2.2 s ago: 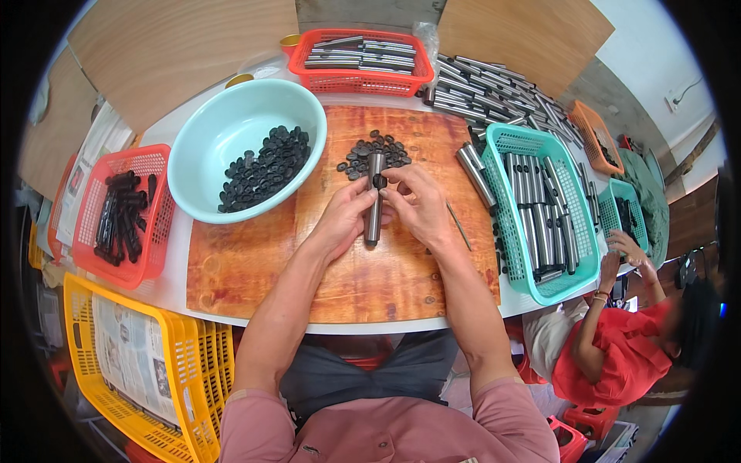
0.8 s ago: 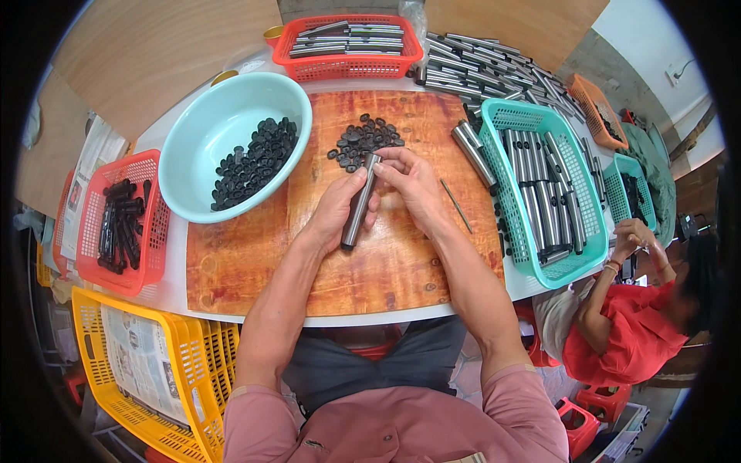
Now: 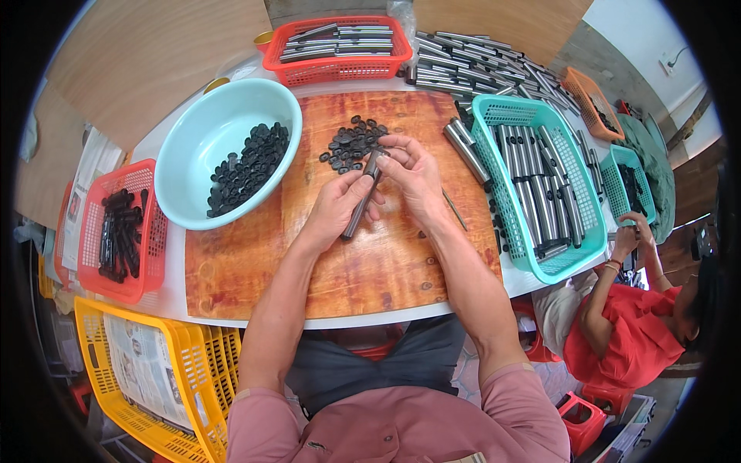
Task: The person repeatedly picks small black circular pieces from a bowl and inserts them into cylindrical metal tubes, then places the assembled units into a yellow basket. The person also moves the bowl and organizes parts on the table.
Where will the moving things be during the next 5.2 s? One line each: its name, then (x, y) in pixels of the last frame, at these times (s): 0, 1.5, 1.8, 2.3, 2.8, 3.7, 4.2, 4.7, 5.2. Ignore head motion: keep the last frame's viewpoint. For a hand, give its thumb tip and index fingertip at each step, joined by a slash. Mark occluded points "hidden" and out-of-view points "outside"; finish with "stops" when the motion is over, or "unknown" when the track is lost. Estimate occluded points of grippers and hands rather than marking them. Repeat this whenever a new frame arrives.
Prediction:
steel tube with black end: (362, 194) (375, 204) (375, 208) (372, 227) (362, 228) (322, 251) (180, 388) (117, 328) (116, 314)
left hand: (368, 176)/(383, 180) (357, 216)/(357, 193) (359, 217)/(357, 198) (354, 233)/(353, 217) (357, 234)/(353, 219) (323, 228)/(336, 228) (198, 366)/(186, 341) (115, 318)/(122, 322) (114, 305)/(121, 314)
right hand: (379, 159)/(381, 140) (376, 194)/(367, 178) (380, 200)/(372, 185) (341, 177)/(349, 180) (346, 181)/(353, 176) (354, 160)/(358, 162) (362, 158)/(365, 162) (374, 161)/(382, 167) (383, 166)/(390, 172)

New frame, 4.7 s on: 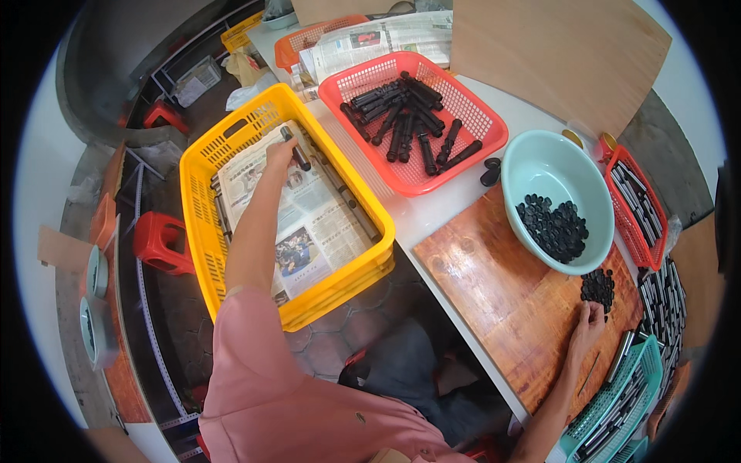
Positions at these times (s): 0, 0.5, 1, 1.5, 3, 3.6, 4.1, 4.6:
steel tube with black end: (295, 149) (295, 135) (300, 139) (301, 135) (305, 142) stops
left hand: (296, 139)/(297, 148) (298, 127)/(292, 137) (306, 138)/(299, 139) (307, 136)/(296, 129) (340, 204)/(340, 201) (350, 214)/(347, 205) (320, 172)/(318, 159) (313, 168)/(316, 160)

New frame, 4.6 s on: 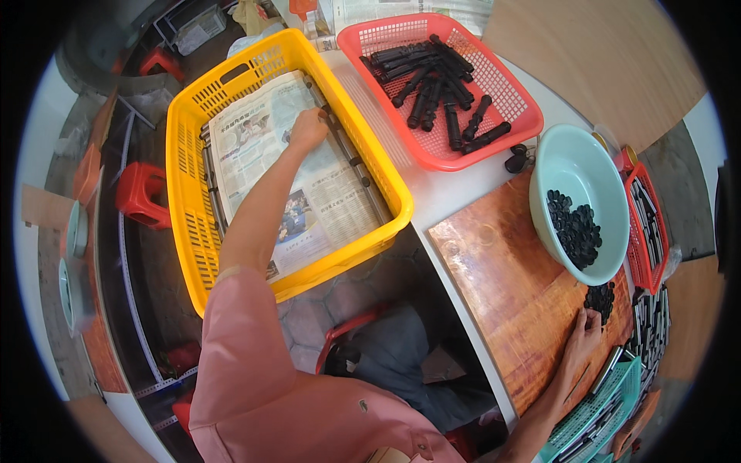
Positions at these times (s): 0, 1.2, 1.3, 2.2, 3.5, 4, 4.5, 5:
left hand: (319, 123)/(323, 115) (311, 85)/(300, 75) (317, 85)/(307, 77) (320, 94)/(312, 86) (373, 219)/(381, 207) (363, 198)/(353, 161) (364, 209)/(369, 174) (364, 219)/(379, 199)

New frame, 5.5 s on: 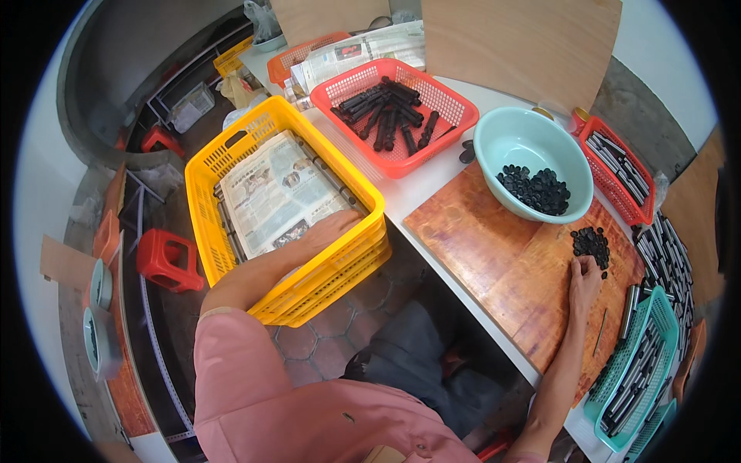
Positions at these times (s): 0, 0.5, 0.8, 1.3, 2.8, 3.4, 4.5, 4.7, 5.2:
steel tube with black end: (626, 313) (626, 313) (626, 313) (626, 313) (631, 295) (613, 270) (579, 251) (573, 246) (574, 255)
left hand: (364, 240)/(365, 220) (320, 252)/(315, 223) (298, 268)/(302, 242) (313, 242)/(313, 226) (575, 260)/(576, 258) (570, 244)/(573, 240) (580, 243)/(587, 244) (573, 234)/(580, 236) (574, 242)/(580, 249)
right hand: (578, 257)/(579, 264) (575, 257)/(575, 263) (573, 254)/(574, 259) (570, 253)/(571, 255) (620, 300)/(624, 300) (610, 284)/(611, 289) (565, 263)/(572, 271) (588, 264)/(592, 265) (599, 275)/(602, 274)

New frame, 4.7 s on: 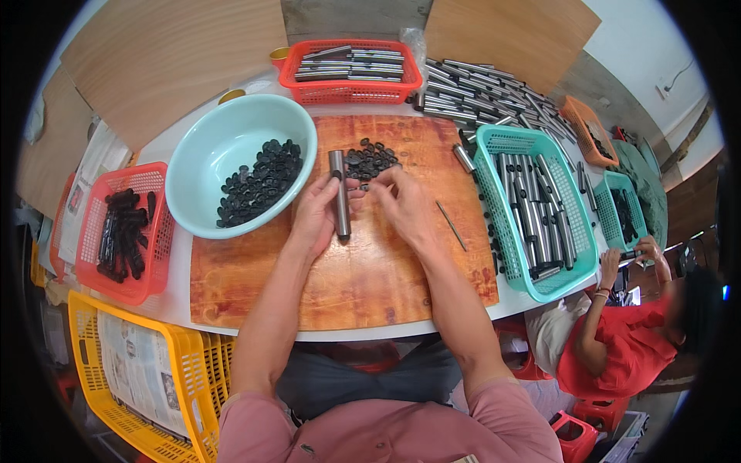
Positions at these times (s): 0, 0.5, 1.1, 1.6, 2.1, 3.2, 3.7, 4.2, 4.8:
steel tube with black end: (340, 194) (348, 202) (350, 204) (351, 204) (352, 204) (357, 210) stops
thin metal rod tool: (452, 226) (452, 226) (452, 226) (452, 226) hidden (392, 179) (391, 188) stops
left hand: (336, 179)/(348, 170) (341, 186)/(356, 184) (344, 189)/(358, 183) (343, 189)/(357, 182) (344, 188)/(358, 180) (350, 184)/(366, 181) stops
right hand: (377, 188)/(384, 183) (407, 178)/(410, 173) (398, 185)/(404, 182) (396, 196)/(401, 184) (419, 185)/(425, 180) (401, 173)/(397, 167) (396, 185)/(388, 183) stops

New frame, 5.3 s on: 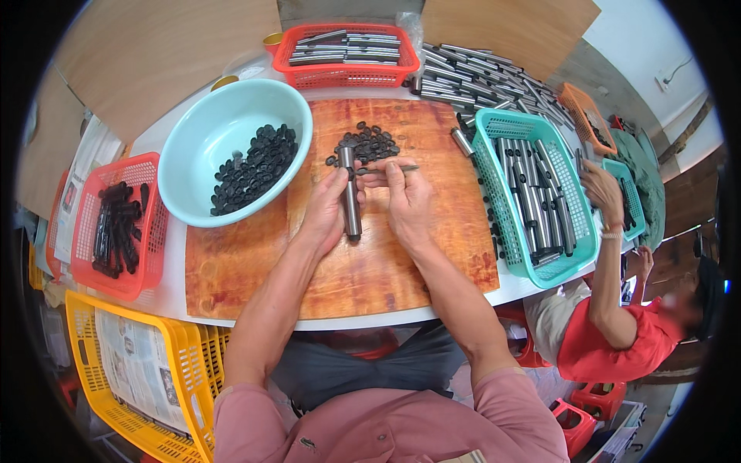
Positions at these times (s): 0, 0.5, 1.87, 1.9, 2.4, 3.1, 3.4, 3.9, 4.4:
steel tube with black end: (350, 193) (349, 195) (356, 193) (356, 194) (360, 198) (359, 198) (354, 207) (364, 219) (359, 218)
thin metal rod tool: (386, 169) (390, 170) (450, 193) stops
left hand: (344, 168)/(360, 165) (343, 170)/(361, 166) (346, 169)/(361, 159) (347, 169)/(361, 158) (353, 174)/(364, 159) (352, 171)/(366, 160) (351, 175)/(370, 176) (363, 180)/(383, 196) (359, 179)/(378, 196)
right hand: (392, 163)/(378, 167) (397, 162)/(384, 166) (378, 182)/(377, 165) (376, 184)/(374, 166) (372, 189)/(370, 172) (369, 186)/(366, 169) (367, 178)/(374, 154) stops

